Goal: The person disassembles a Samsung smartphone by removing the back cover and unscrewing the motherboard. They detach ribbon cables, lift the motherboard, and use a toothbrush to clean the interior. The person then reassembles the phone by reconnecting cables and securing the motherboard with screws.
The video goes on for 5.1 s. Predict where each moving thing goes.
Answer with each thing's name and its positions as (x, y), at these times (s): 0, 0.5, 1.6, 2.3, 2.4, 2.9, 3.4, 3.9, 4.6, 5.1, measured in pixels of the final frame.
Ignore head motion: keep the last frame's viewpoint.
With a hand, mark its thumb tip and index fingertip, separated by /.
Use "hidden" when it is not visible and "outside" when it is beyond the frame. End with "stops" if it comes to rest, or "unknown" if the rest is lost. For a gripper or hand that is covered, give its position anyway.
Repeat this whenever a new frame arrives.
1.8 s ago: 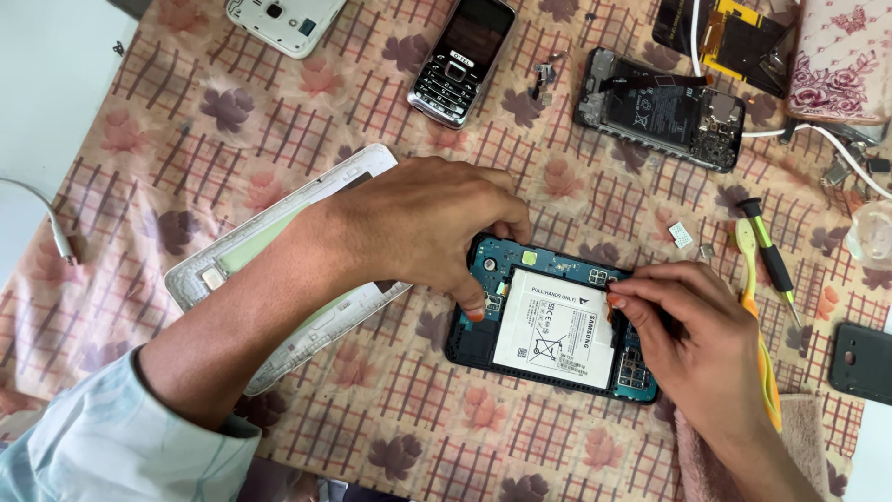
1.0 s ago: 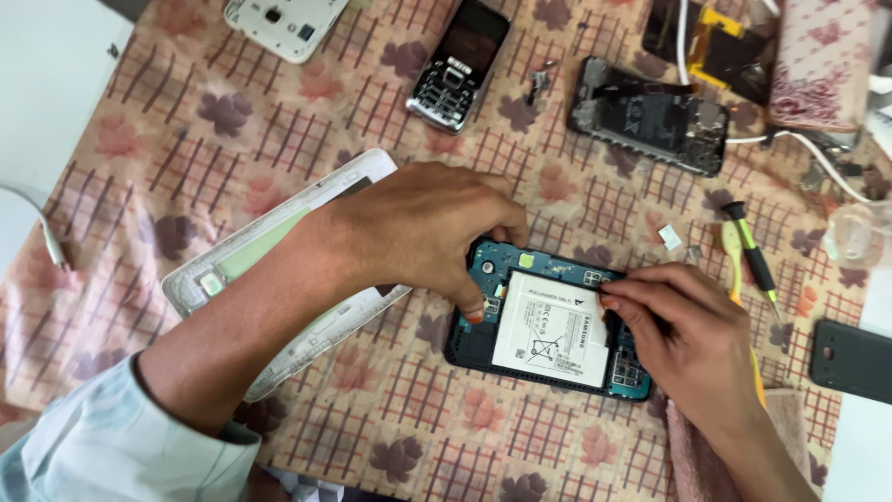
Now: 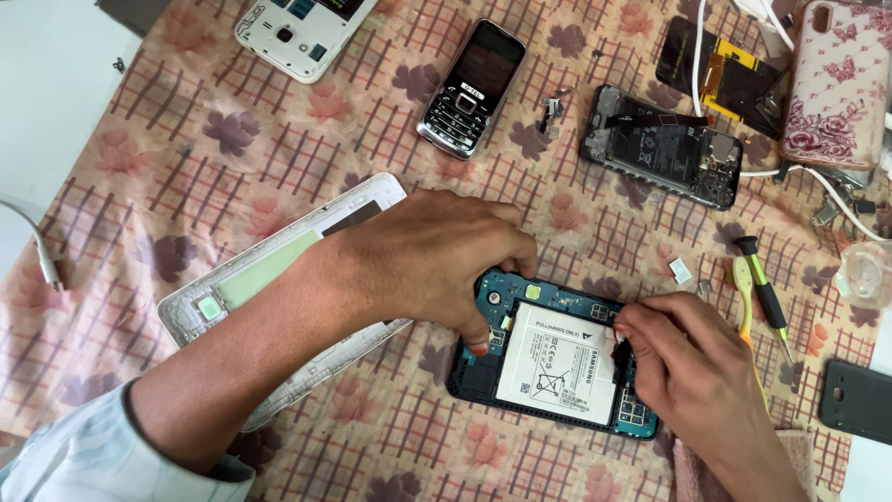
left hand: (470, 358)/(516, 276) (475, 356)/(520, 276) (476, 355)/(527, 276) (477, 352)/(526, 273) (477, 352)/(526, 273) (477, 354)/(524, 274) (480, 353)/(524, 273) (476, 353)/(528, 269) (479, 354)/(531, 271) (483, 356)/(536, 270)
right hand: (630, 326)/(629, 312) (638, 324)/(628, 320) (640, 317)/(640, 313) (645, 310)/(648, 286) (643, 310)/(643, 288) (642, 320)/(643, 298) (640, 315)/(641, 306) (644, 312)/(643, 300) stops

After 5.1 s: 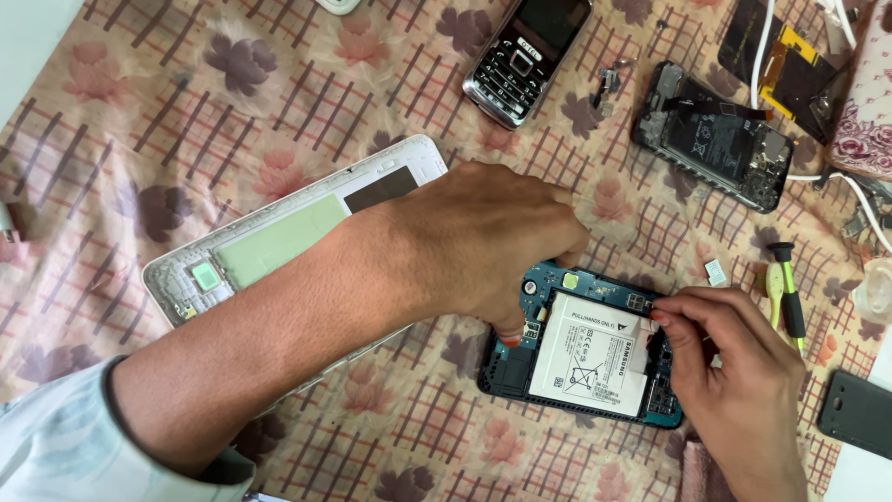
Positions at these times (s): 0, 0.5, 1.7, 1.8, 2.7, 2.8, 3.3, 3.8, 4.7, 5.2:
left hand: (506, 346)/(568, 259) (503, 344)/(564, 260) (499, 344)/(561, 267) (499, 342)/(556, 270) (505, 342)/(563, 256) (505, 342)/(562, 258) (503, 341)/(561, 258) (502, 340)/(562, 259) (504, 337)/(562, 260) (530, 303)/(555, 261)
right hand: (664, 312)/(671, 296) (673, 329)/(665, 307) (668, 321)/(666, 316) (666, 312)/(664, 307) (658, 313)/(663, 300) (660, 313)/(664, 305) (667, 312)/(664, 304) (657, 315)/(660, 301) (692, 379)/(699, 378) (637, 396)/(641, 395)

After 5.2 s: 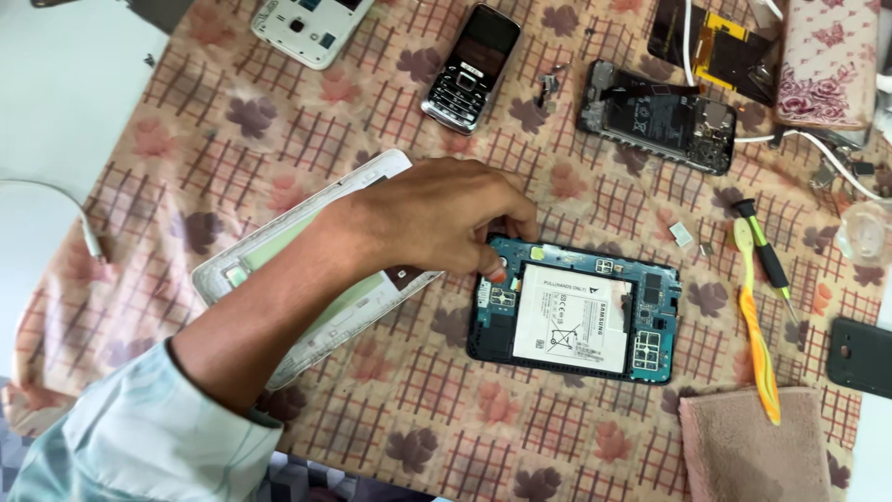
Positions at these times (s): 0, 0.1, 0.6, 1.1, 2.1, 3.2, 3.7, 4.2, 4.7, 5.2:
opened Samsung phone with teal motherboard: (573, 310) (569, 311) (561, 308) (561, 306) (560, 308) (559, 311) (564, 312) (561, 308) stops
left hand: (499, 278)/(519, 240) (505, 279)/(518, 242) (500, 278)/(508, 245) (497, 276)/(506, 244) (499, 277)/(511, 241) (465, 298)/(511, 244) (487, 295)/(508, 245) (492, 278)/(508, 244) (494, 269)/(506, 241) (494, 288)/(505, 244)
right hand: (624, 357)/(628, 356) (599, 363)/(603, 359) (525, 310)/(527, 302) (551, 308)/(515, 289) (549, 306)/(519, 293) (564, 307)/(511, 296) (559, 297)/(516, 293) (546, 290)/(530, 275) (552, 293)/(511, 287) (547, 294)/(512, 282)

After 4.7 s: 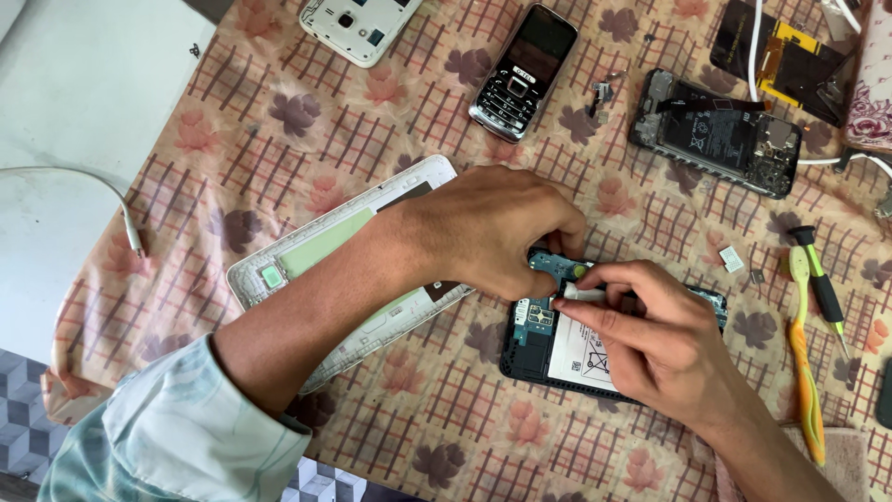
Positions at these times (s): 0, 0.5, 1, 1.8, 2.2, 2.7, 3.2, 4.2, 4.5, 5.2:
left hand: (543, 288)/(557, 258) (542, 307)/(556, 261) (538, 302)/(555, 256) (538, 293)/(566, 249) (507, 318)/(568, 256) (509, 312)/(563, 263) (536, 300)/(562, 259) (540, 299)/(558, 257) stops
right hand: (602, 314)/(560, 306) (598, 316)/(561, 301) (610, 295)/(597, 288) (596, 307)/(575, 298) (596, 312)/(558, 302) (592, 315)/(563, 297) (608, 326)/(550, 308) (585, 350)/(552, 319) (596, 313)/(565, 310) (592, 311)/(584, 307)

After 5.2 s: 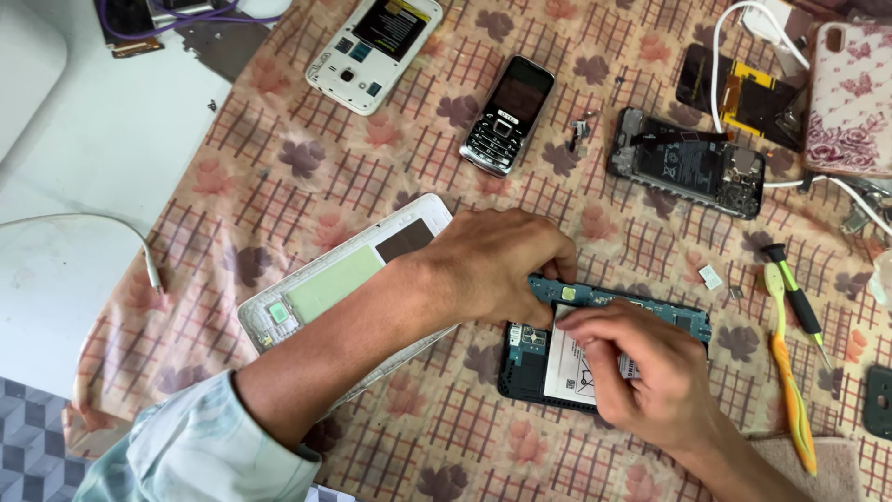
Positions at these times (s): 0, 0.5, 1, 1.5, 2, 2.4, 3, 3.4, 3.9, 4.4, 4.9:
black and green screwdriver: (797, 298) (797, 298) (797, 298) (812, 293) (703, 349) (669, 354) (661, 356) stops
right hand: (591, 335)/(583, 331) (590, 340)/(611, 325) (673, 319)/(672, 318) (836, 340)/(842, 303) (653, 341)/(661, 340) (616, 341)/(620, 341) (604, 344)/(610, 343) (604, 346)/(610, 342) (603, 349)/(608, 345) (601, 350)/(609, 349) (600, 350)/(611, 351)

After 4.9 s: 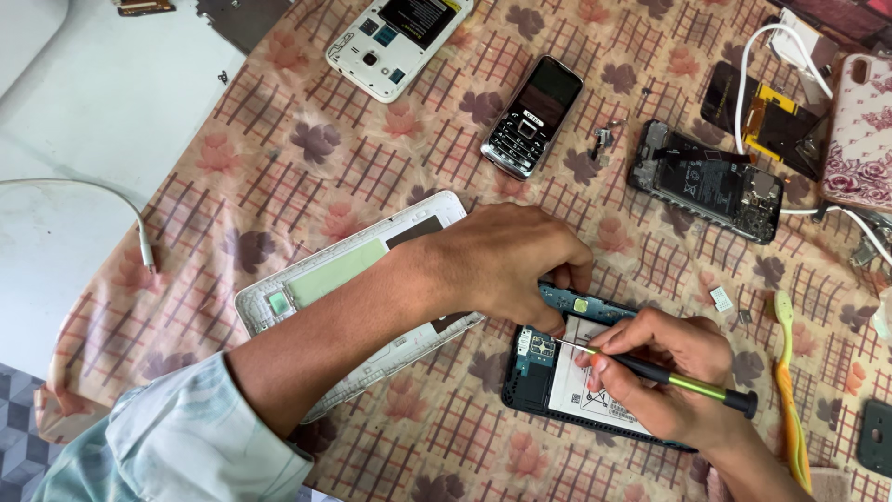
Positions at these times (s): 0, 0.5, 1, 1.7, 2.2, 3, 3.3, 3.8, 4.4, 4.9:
black and green screwdriver: (659, 372) (657, 375) (704, 368) (641, 401) (637, 402) (637, 400) (635, 400) (638, 399) (620, 412) (615, 427)
left hand: (546, 337)/(566, 296) (545, 334)/(567, 292) (557, 337)/(576, 290) (512, 348)/(568, 301) stops
right hand: (601, 358)/(612, 361) (596, 363)/(611, 359) (625, 336)/(623, 342) (578, 357)/(586, 350) (588, 355)/(592, 353) (599, 355)/(592, 356) (600, 360)/(592, 358) (608, 365)/(594, 354) (594, 401)/(580, 372) (596, 389)/(577, 375)

